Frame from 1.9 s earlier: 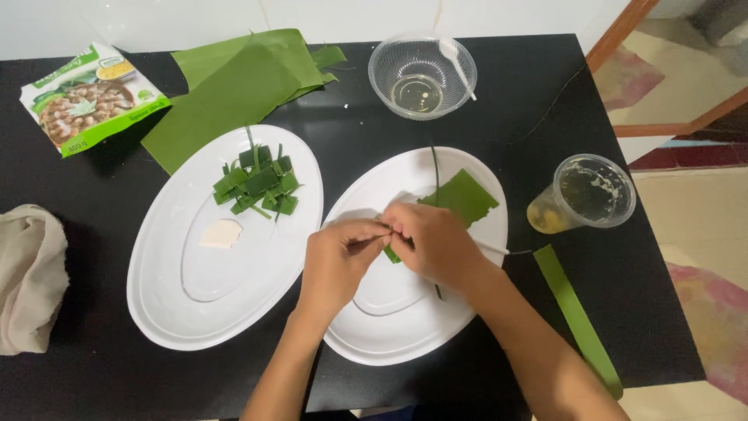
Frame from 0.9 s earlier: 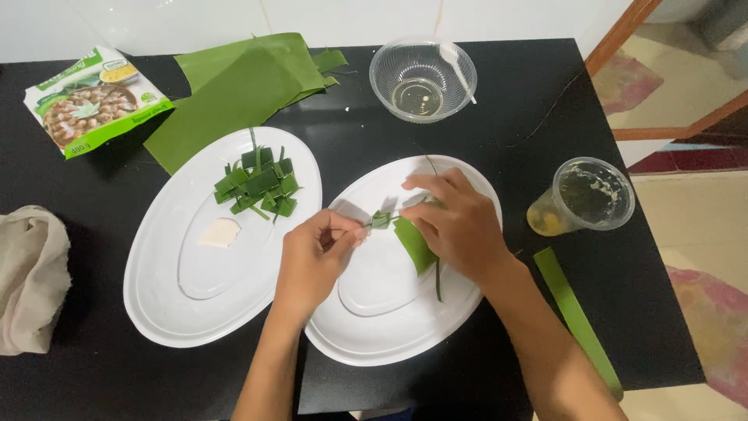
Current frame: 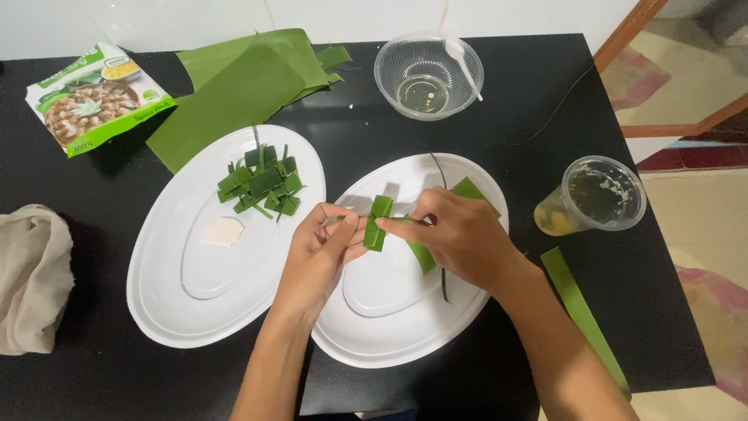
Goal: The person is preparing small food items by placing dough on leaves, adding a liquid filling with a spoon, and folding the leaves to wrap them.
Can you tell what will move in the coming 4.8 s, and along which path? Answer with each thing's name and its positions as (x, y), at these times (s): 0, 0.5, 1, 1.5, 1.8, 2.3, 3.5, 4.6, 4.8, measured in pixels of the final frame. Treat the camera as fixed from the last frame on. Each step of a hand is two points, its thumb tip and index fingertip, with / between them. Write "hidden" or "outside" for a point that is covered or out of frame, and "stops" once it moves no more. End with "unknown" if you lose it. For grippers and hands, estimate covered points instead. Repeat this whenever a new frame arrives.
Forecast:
small tied banana leaf parcel: (378, 223) (373, 224) (384, 222) (356, 216) (222, 144) (244, 166) (233, 169) stops
square banana leaf piece: (473, 196) (473, 196) (473, 196) (473, 196) (473, 196) (459, 199) (408, 192) (354, 169) (353, 168)
white plastic spoon: (497, 251) (497, 251) (497, 251) (497, 251) (497, 251) (497, 251) hidden hidden (462, 99)
left hand: (351, 215)/(357, 215) (363, 223)/(343, 212) (383, 223)/(351, 206) (357, 215)/(318, 199) (204, 158)/(192, 143) (227, 190)/(230, 178) (393, 188)/(397, 189) (342, 179)/(356, 169) (359, 188)/(356, 167)
right hand: (411, 224)/(385, 228) (399, 227)/(398, 219) (385, 218)/(388, 227) (392, 213)/(388, 206) (466, 178)/(465, 169) (473, 197)/(475, 175) (432, 197)/(437, 174) (498, 181)/(492, 181) (486, 106)/(480, 104)

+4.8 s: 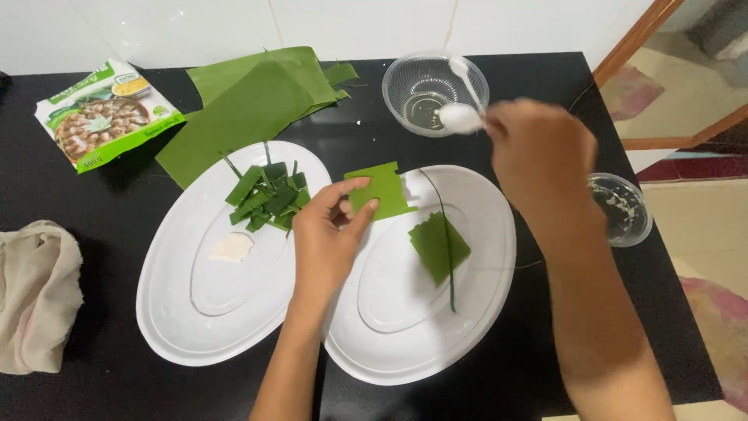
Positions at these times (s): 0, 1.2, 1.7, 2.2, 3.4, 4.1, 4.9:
square banana leaf piece: (378, 192) (382, 269) (391, 273) (393, 272) (395, 270) (395, 271) (402, 270)
white plastic spoon: (473, 119) (420, 268) (417, 276) (403, 278) (409, 278) (408, 272) (226, 251)
left hand: (372, 204)/(368, 184) (370, 300)/(367, 288) (368, 320)/(380, 295) (366, 326)/(383, 299) (364, 325)/(391, 303) (366, 326)/(391, 304) (233, 280)/(196, 263)
right hand: (494, 124)/(488, 121) (451, 273)/(427, 259) (447, 280)/(424, 268) (440, 283)/(414, 274) (440, 279)/(421, 277) (446, 279)/(420, 270) (283, 256)/(252, 248)

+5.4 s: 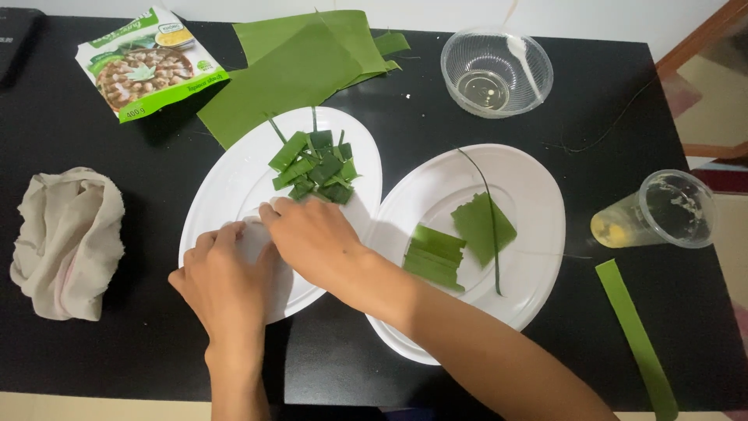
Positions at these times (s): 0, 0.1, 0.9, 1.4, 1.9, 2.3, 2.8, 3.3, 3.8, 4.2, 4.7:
white plastic spoon: (276, 217) (276, 217) (281, 217) (474, 171) (533, 194) hidden hidden hidden hidden hidden hidden
small piece of white dough: hidden hidden hidden (252, 217) (447, 168) (467, 187) (469, 180) (485, 206) (484, 210) (482, 200) (470, 194)
white oval plate: (463, 254) (463, 254) (463, 254) (463, 254) (472, 252) (480, 253) stops
left hand: (274, 242)/(243, 228) (273, 243)/(243, 229) (279, 234)/(246, 222) (256, 221)/(251, 209) (460, 172)/(456, 158) (480, 192)/(468, 177) (478, 178)/(468, 167) (492, 207)/(468, 179) (494, 216)/(468, 182) (486, 204)/(476, 189) (487, 204)/(478, 186)
right hand: (289, 226)/(274, 216) (290, 228)/(275, 217) (319, 228)/(296, 223) (496, 186)/(482, 170) (492, 188)/(495, 165) (479, 197)/(477, 184) (481, 188)/(474, 174) (479, 207)/(476, 192) (473, 216)/(473, 203) (483, 204)/(480, 191) (477, 206)/(470, 195)

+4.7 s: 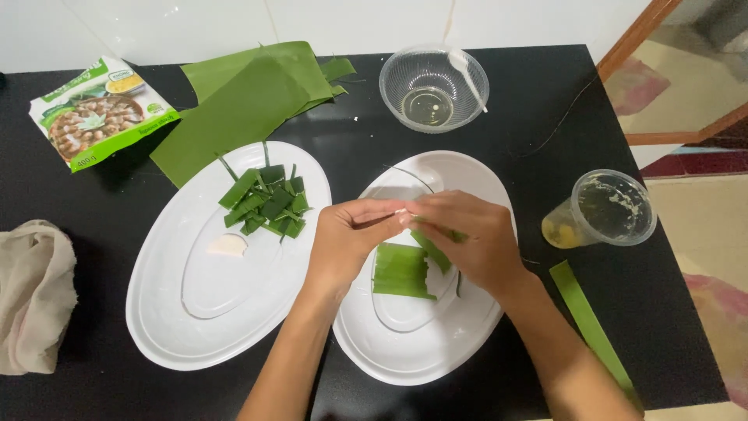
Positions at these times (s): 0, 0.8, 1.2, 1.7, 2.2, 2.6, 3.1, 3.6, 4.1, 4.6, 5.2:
small piece of white dough: (402, 212) (420, 225) (409, 210) (412, 222) (417, 229) (407, 215) (409, 216) (417, 228) (415, 225) (402, 215) (415, 229)
right hand: (411, 223)/(401, 213) (407, 228)/(403, 219) (413, 214)/(408, 207) (408, 233)/(403, 211) (409, 231)/(404, 224) (418, 217)/(411, 211) (409, 222)/(405, 206) (401, 235)/(400, 226) (410, 232)/(406, 219) (414, 216)/(407, 217) (404, 240)/(401, 224)

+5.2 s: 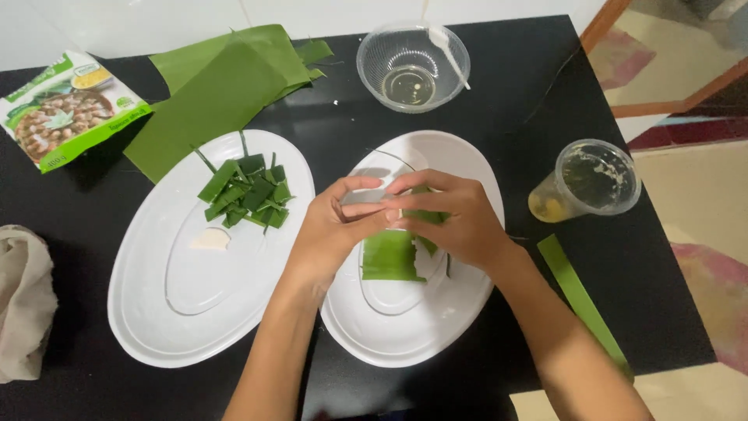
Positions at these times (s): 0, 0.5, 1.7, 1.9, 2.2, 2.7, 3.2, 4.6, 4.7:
left hand: (400, 215)/(383, 184) (401, 217)/(380, 186) (403, 216)/(386, 188) (403, 217)/(385, 186) (399, 213)/(380, 185) (394, 205)/(388, 196) (402, 212)/(388, 186) (393, 210)/(390, 199) (398, 209)/(394, 196)
right hand: (388, 223)/(384, 207) (390, 221)/(385, 210) (389, 218)/(390, 211) (384, 221)/(383, 210) (390, 218)/(388, 203) (396, 208)/(390, 200) (389, 220)/(388, 194) (400, 207)/(395, 201) (402, 206)/(394, 198)

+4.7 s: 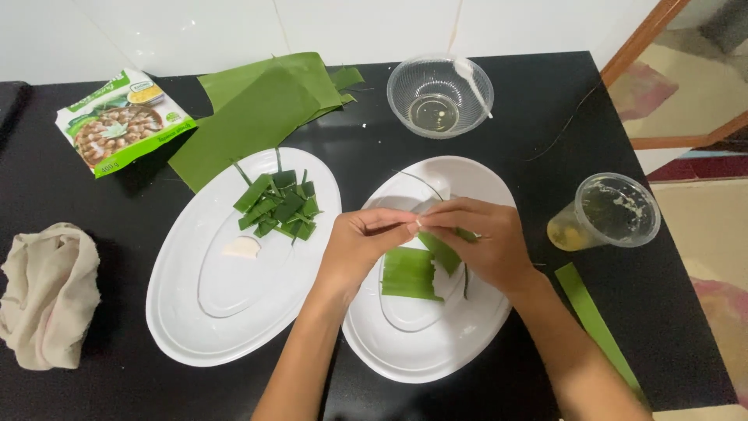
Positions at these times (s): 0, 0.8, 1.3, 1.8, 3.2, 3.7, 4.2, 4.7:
small piece of white dough: (418, 222) (420, 231) (426, 230) (422, 224) (429, 233) (420, 222) (426, 231) (430, 231)
right hand: (426, 226)/(419, 218) (418, 232)/(413, 224) (421, 237)/(416, 226) (431, 227)/(424, 218) (420, 235)/(416, 227) (424, 223)/(419, 214) (420, 240)/(417, 226) (423, 234)/(417, 225)

